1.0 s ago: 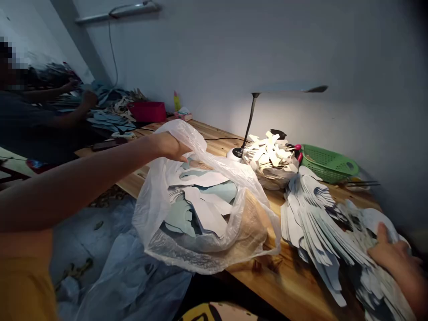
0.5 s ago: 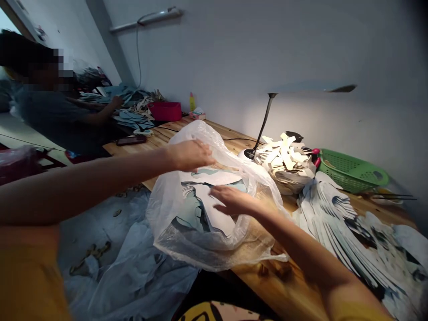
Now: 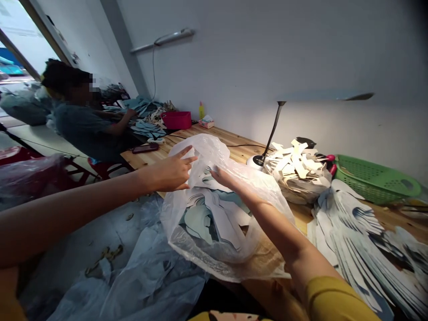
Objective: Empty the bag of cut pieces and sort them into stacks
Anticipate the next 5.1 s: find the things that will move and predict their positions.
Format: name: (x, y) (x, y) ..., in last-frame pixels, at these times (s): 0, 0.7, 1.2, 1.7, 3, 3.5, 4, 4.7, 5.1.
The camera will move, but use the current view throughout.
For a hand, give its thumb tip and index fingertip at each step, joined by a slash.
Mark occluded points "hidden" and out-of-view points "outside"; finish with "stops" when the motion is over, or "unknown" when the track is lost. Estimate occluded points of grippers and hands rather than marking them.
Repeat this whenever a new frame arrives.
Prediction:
translucent white plastic bag: (222, 212) (214, 211) (209, 210) (222, 210) hidden (219, 212) (225, 214) (221, 211) (218, 209)
small stack of white cut pieces: (214, 181) (208, 184) (368, 214) (350, 228) hidden hidden hidden hidden hidden
bunch of white and teal cut pieces: (224, 217) (224, 217) (224, 217) (224, 217) (404, 171) outside outside outside hidden
single curved white cut piece: hidden hidden hidden hidden (248, 207) (248, 207) (240, 210) (294, 217) outside
right hand: (209, 173)/(212, 172) (214, 196)/(218, 195) (360, 213)/(380, 219) (229, 222)/(235, 216) (342, 245)/(382, 209) outside (265, 246)/(256, 240) (310, 253)/(294, 239) outside

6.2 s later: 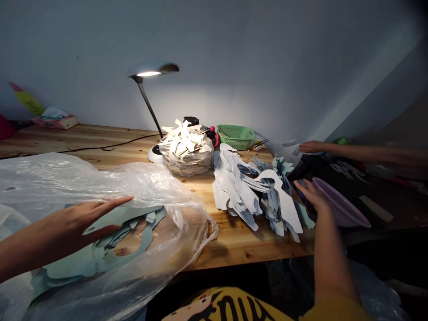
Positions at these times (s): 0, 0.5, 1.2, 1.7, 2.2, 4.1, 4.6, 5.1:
translucent white plastic bag: (100, 234) (84, 248) (96, 245) (92, 255) (56, 273) (82, 252) stops
stack of curved white cut pieces: hidden hidden (83, 248) (105, 244) (152, 177) (223, 200) (254, 192) (239, 186)
stack of teal cut pieces: hidden hidden hidden hidden hidden (188, 213) (168, 228) (167, 172)
left hand: (115, 224)/(131, 198) (123, 218)/(140, 194) (91, 196)/(113, 176) (54, 216)/(83, 192) (43, 203)/(59, 178) (197, 201)/(196, 198) (190, 207)/(193, 193) (202, 189)/(205, 180)

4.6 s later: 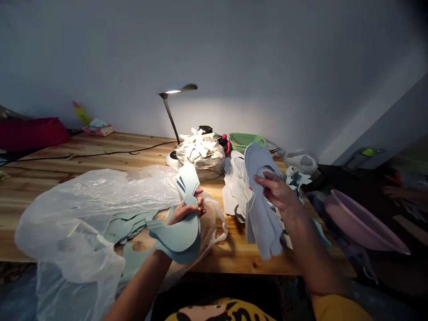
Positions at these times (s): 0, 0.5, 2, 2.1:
stack of curved white cut pieces: (262, 196) (249, 192) (237, 191) (237, 191)
stack of teal cut pieces: (181, 223) (183, 172) (311, 202) (311, 201)
left hand: (201, 206)/(204, 194) (212, 189)/(216, 182) (248, 194)/(248, 188) (249, 194)/(248, 188)
right hand: (252, 176)/(255, 177) (238, 179)/(250, 179) (307, 211)/(318, 212) (308, 211)/(320, 213)

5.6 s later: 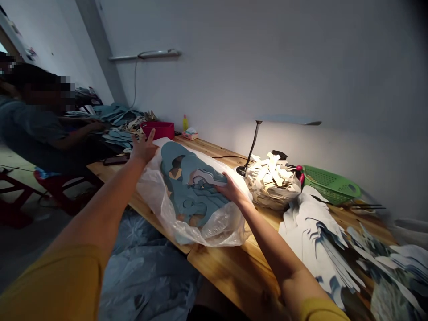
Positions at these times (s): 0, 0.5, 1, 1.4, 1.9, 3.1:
translucent white plastic bag: (194, 198) (197, 194) (205, 194) (205, 195) (205, 198) (196, 195)
thick bunch of white and teal cut pieces: (201, 183) (201, 183) (201, 183) (196, 191) (191, 190) (223, 229)

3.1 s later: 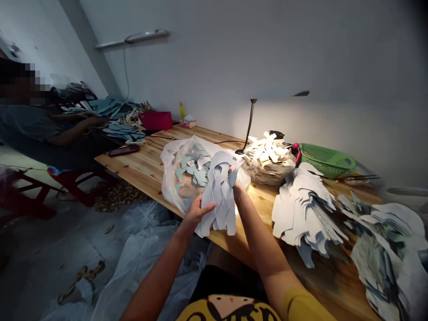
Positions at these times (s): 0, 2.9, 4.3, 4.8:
thick bunch of white and teal cut pieces: (219, 193) hidden (226, 197) (231, 195)
thin bunch of teal and white cut pieces: hidden (214, 218) (250, 210) (206, 217)
left hand: (216, 203)/(214, 195) (211, 193)/(216, 189) (221, 192)/(210, 186) (209, 187)/(203, 185)

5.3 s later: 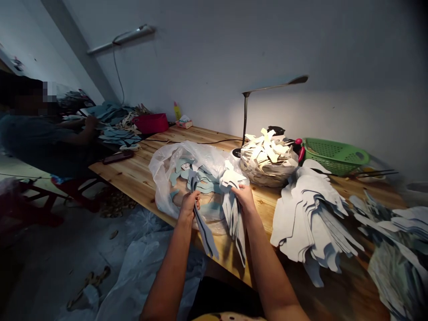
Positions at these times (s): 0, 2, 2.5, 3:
thick bunch of white and teal cut pieces: (233, 203) (227, 198) (303, 94) outside
thin bunch of teal and white cut pieces: (201, 218) (182, 220) (213, 205) (311, 207)
left hand: (202, 190)/(199, 194) (181, 189)/(182, 192) (234, 185)/(224, 184) (340, 200)/(307, 179)
right hand: (232, 189)/(234, 189) (231, 186)/(225, 189) (299, 125)/(309, 119) (413, 228)/outside

